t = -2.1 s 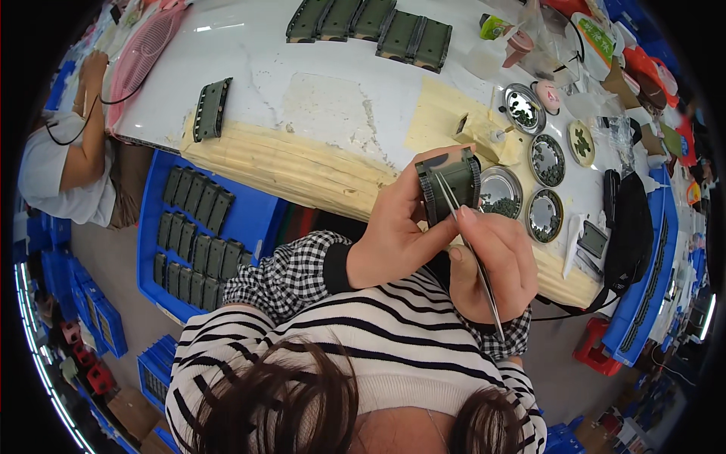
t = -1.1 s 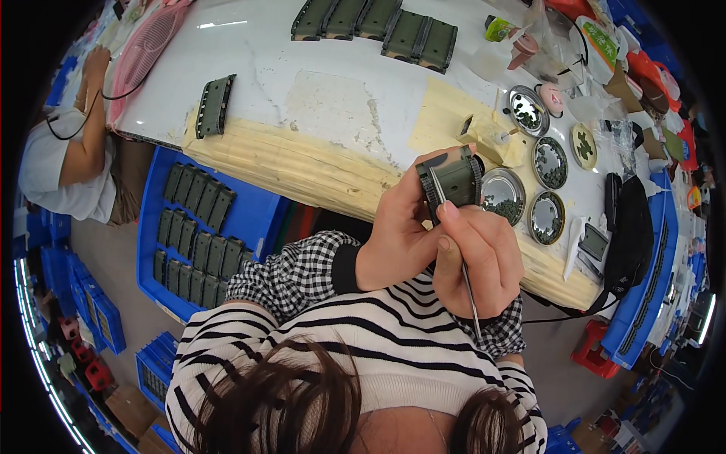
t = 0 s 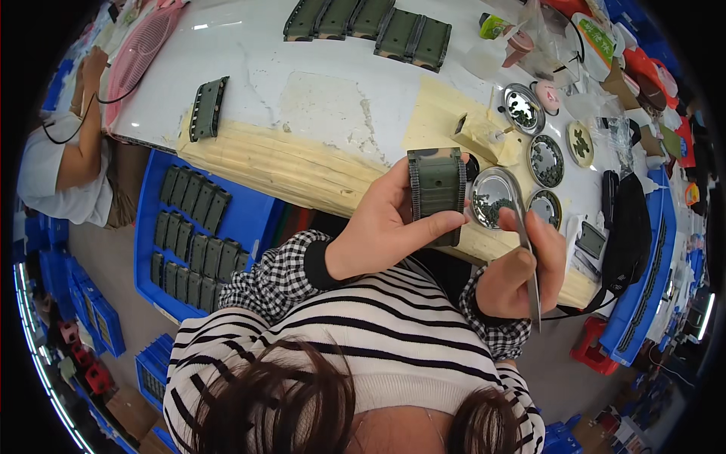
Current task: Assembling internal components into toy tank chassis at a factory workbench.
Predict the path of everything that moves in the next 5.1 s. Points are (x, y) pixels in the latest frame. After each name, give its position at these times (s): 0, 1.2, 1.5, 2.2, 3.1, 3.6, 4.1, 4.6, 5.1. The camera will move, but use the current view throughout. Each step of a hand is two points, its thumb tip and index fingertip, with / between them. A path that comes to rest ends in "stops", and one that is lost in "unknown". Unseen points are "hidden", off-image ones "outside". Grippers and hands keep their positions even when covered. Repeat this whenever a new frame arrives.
green toy tank chassis: (437, 193) (397, 185) (427, 192) (423, 198) (430, 207) (431, 209) (440, 212) (430, 215) (438, 219)
metal tweezers: (528, 250) (583, 175) (480, 238) (456, 275) (489, 242) (502, 255) (566, 218) (565, 216) (545, 222)
left hand: (456, 220)/(455, 155) (413, 195)/(425, 150) (435, 189)/(445, 201) (425, 201)/(434, 200) (430, 223)/(428, 142) (431, 220)/(436, 146) (441, 221)/(438, 144) (440, 217)/(450, 190) (453, 224)/(454, 228)
right hand: (510, 247)/(525, 214) (551, 170)/(553, 162) (448, 204)/(453, 189) (453, 221)/(454, 206) (471, 201)/(474, 183) (488, 208)/(489, 190) (554, 213)/(558, 209) (557, 211)/(561, 205) (539, 222)/(542, 211)

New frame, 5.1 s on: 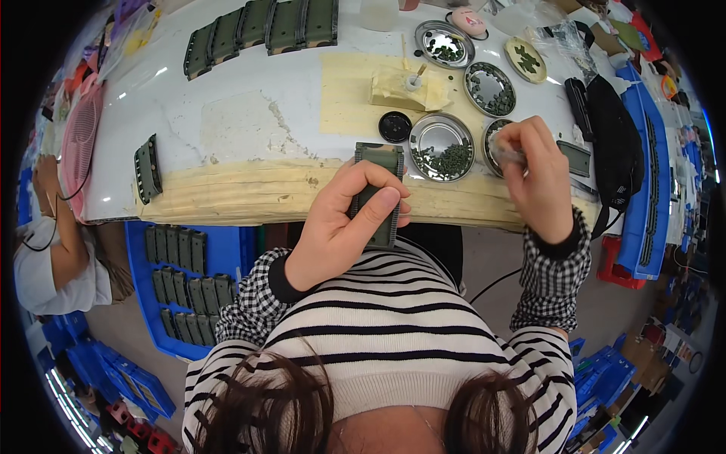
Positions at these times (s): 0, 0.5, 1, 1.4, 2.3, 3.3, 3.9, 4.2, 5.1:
green toy tank chassis: (378, 193) (384, 199) (374, 178) (374, 185) (381, 193) (345, 193) (354, 206) (351, 205) (352, 184)
metal tweezers: (510, 155) (427, 232) (424, 236) (424, 211) (433, 235) (476, 85) (493, 155) (504, 142) (477, 163)
thin glue applicator stick: (420, 72) (420, 72) (420, 72) (420, 72) (420, 72) (423, 74) (413, 120) (418, 112) (391, 130)
left hand: (394, 192)/(401, 196) (374, 181)/(390, 204) (372, 177)/(383, 190) (379, 198)/(360, 118) (378, 209)/(376, 133) (323, 157)/(367, 126) (332, 166)/(384, 141) (325, 164)/(378, 136) (368, 189)/(375, 133)
right hand: (504, 157)/(502, 144) (405, 201)/(399, 183) (399, 203)/(394, 177) (411, 170)/(401, 148) (399, 179)/(389, 159) (452, 76)/(446, 60) (436, 116)/(420, 104) (452, 95)/(439, 84) (409, 120)/(404, 111)

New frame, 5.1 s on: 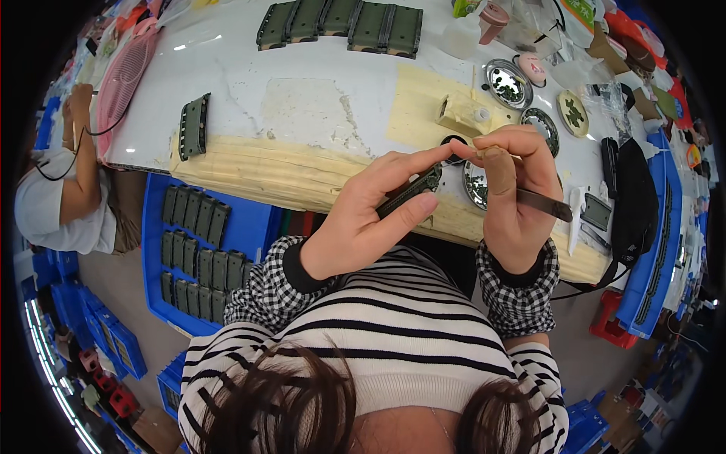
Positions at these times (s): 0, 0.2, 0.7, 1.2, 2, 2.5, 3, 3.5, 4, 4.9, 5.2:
green toy tank chassis: (411, 193) (410, 193) (407, 192) (391, 195) (393, 202) (392, 204) (388, 176) (404, 169) (408, 173) (225, 122) (222, 119)
metal tweezers: (531, 200) (529, 199) (524, 134) (536, 228) (512, 218) (505, 229) (536, 218) (521, 206) (496, 222) (540, 197) (555, 211)
thin glue applicator stick: (467, 154) (465, 155) (493, 111) (489, 106) stops
left hand: (426, 202)/(441, 152) (428, 202)/(443, 150) (387, 154)/(429, 138) (375, 144)/(429, 141) (373, 147)/(436, 150) (375, 149)/(436, 154) (352, 141)/(412, 136) (373, 180)/(408, 149) (377, 185)/(409, 149) (248, 124)/(210, 98) (251, 47)/(231, 43)
right hand: (483, 149)/(480, 140) (480, 152)/(477, 141) (514, 122)/(512, 100) (498, 210)/(499, 179) (467, 214)/(473, 179) (465, 220)/(468, 191) (491, 216)/(503, 183) (485, 203)/(484, 174) (465, 235)/(465, 207) (559, 217)/(526, 173) (582, 245)/(551, 167)

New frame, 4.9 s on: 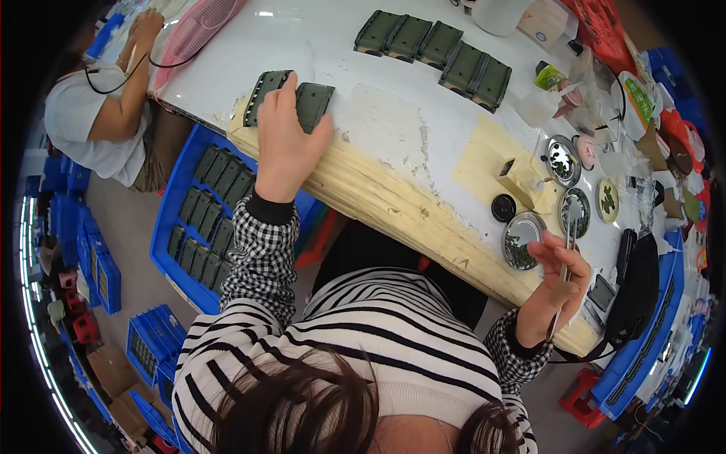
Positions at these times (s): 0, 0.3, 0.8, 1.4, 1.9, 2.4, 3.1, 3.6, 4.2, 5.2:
green toy tank chassis: (312, 107) (306, 102) (297, 93) stops
green toy tank chassis: (377, 32) (377, 32) (351, 9) (443, 183) (458, 217) (459, 227) (472, 252) (473, 246) (470, 245) (439, 190)
metal tweezers: (565, 270) (573, 284) (555, 282) (550, 268) (549, 266) (552, 266) (548, 272) (501, 312) (545, 296) (566, 268)
left hand: (324, 115)/(296, 76) (352, 43)/(332, 30) outside (445, 170)/(452, 134) (457, 202)/(462, 218) (463, 209)/(462, 228) (481, 223)/(478, 248) (480, 215)/(483, 236) (475, 223)/(485, 197) (441, 179)/(447, 158)
right hand: (577, 291)/(558, 245) (588, 318)/(579, 246) (541, 269)/(546, 256) (531, 249)/(533, 244) (531, 247)/(532, 244) (538, 248)/(535, 243) (531, 262)/(517, 248) (479, 281)/(489, 257) (519, 268)/(520, 248) (542, 238)/(533, 228)

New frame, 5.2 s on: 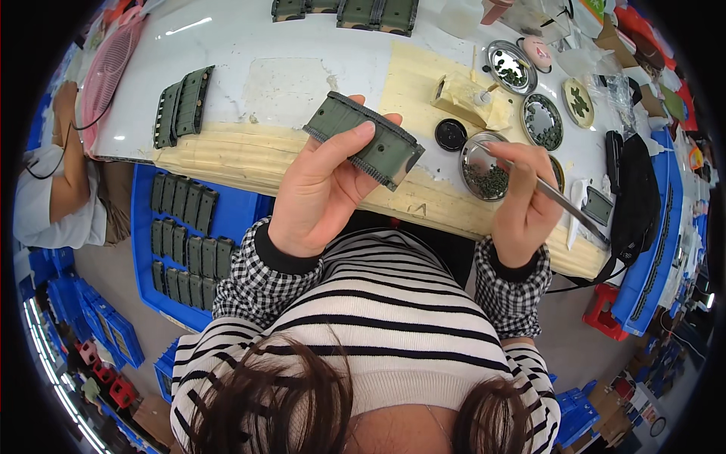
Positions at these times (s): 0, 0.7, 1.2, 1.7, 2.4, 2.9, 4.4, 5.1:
green toy tank chassis: (364, 140) (376, 146) (375, 148) (377, 149) (385, 153) (386, 153) (373, 145) (432, 189)
metal tweezers: (544, 188) (514, 203) (505, 211) (501, 221) (497, 248) (496, 247) (541, 194) (499, 254)
left hand: (358, 127)/(364, 101) (373, 133)/(381, 111) (374, 136)/(379, 113) (379, 140)/(381, 114) (380, 143)/(386, 110) (384, 146)/(388, 110) (381, 142)/(372, 99) (433, 162)/(434, 191)
right hand: (504, 158)/(491, 150) (493, 188)/(457, 170) (460, 188)/(450, 172) (462, 195)/(453, 177) (450, 229)/(457, 194) (461, 215)/(459, 187) (518, 173)/(513, 169) (451, 237)/(458, 197)

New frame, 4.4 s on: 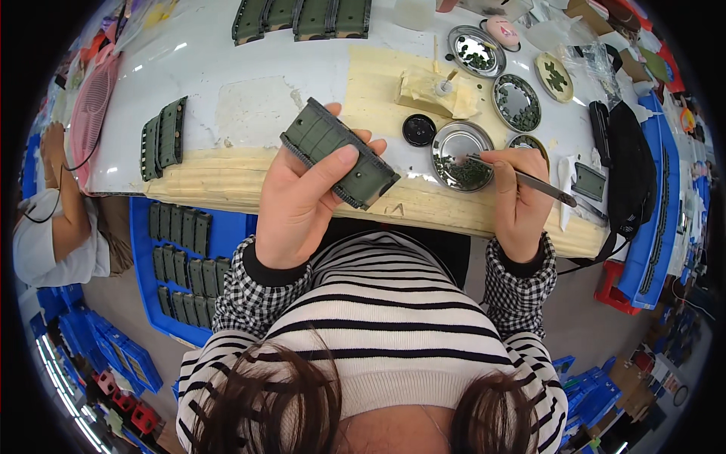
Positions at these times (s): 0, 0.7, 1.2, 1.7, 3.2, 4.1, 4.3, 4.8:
green toy tank chassis: (339, 153) (402, 188) (400, 193) (401, 197) hidden (353, 139) stops
metal tweezers: (522, 178) (475, 247) (477, 236) (467, 243) (493, 144) (464, 208) (462, 206) (457, 222)
left hand: (344, 149)/(335, 108) (398, 161)/(406, 190) (385, 157)/(403, 184) (385, 161)/(405, 187) unknown
right hand: (495, 160)/(490, 156) (425, 235)/(424, 194) (420, 233)/(424, 187) (417, 235)/(414, 193) (463, 130)/(451, 128) (417, 193)/(402, 176) (415, 190)/(402, 174) (406, 199)/(397, 182)

